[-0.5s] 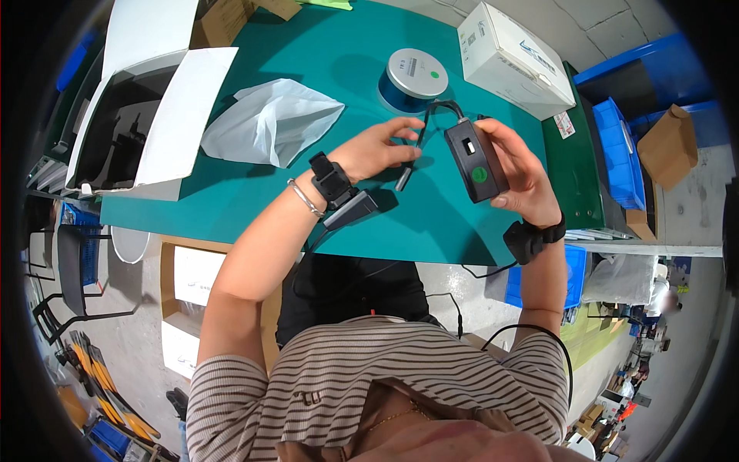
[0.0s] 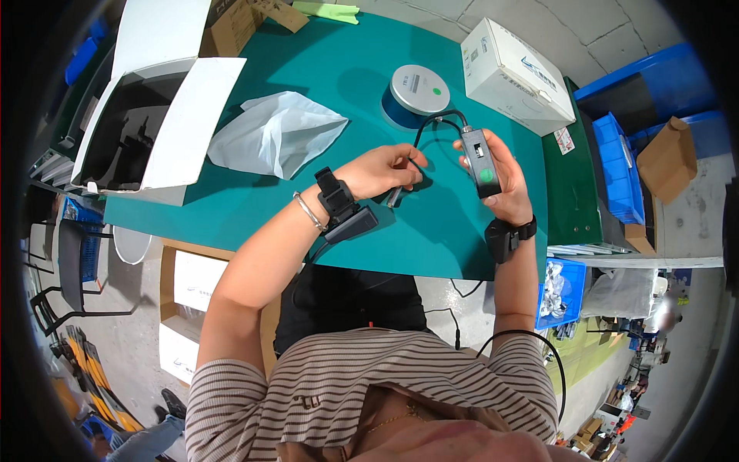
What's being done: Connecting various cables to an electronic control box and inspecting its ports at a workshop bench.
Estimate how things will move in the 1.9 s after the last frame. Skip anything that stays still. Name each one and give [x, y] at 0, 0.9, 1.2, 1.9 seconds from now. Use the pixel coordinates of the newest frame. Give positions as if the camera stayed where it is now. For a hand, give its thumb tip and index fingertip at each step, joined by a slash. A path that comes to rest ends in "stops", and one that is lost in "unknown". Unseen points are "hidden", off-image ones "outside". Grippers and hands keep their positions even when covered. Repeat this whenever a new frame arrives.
black control box with green sticker and attached cable: [482, 163] [464, 172] [457, 173] [448, 177]
left hand: [415, 178]/[422, 167] [406, 192]/[411, 183] [426, 178]/[420, 175] [434, 179]/[425, 179]
right hand: [482, 203]/[475, 129] [472, 202]/[473, 140] [461, 202]/[465, 141] [449, 201]/[455, 145]

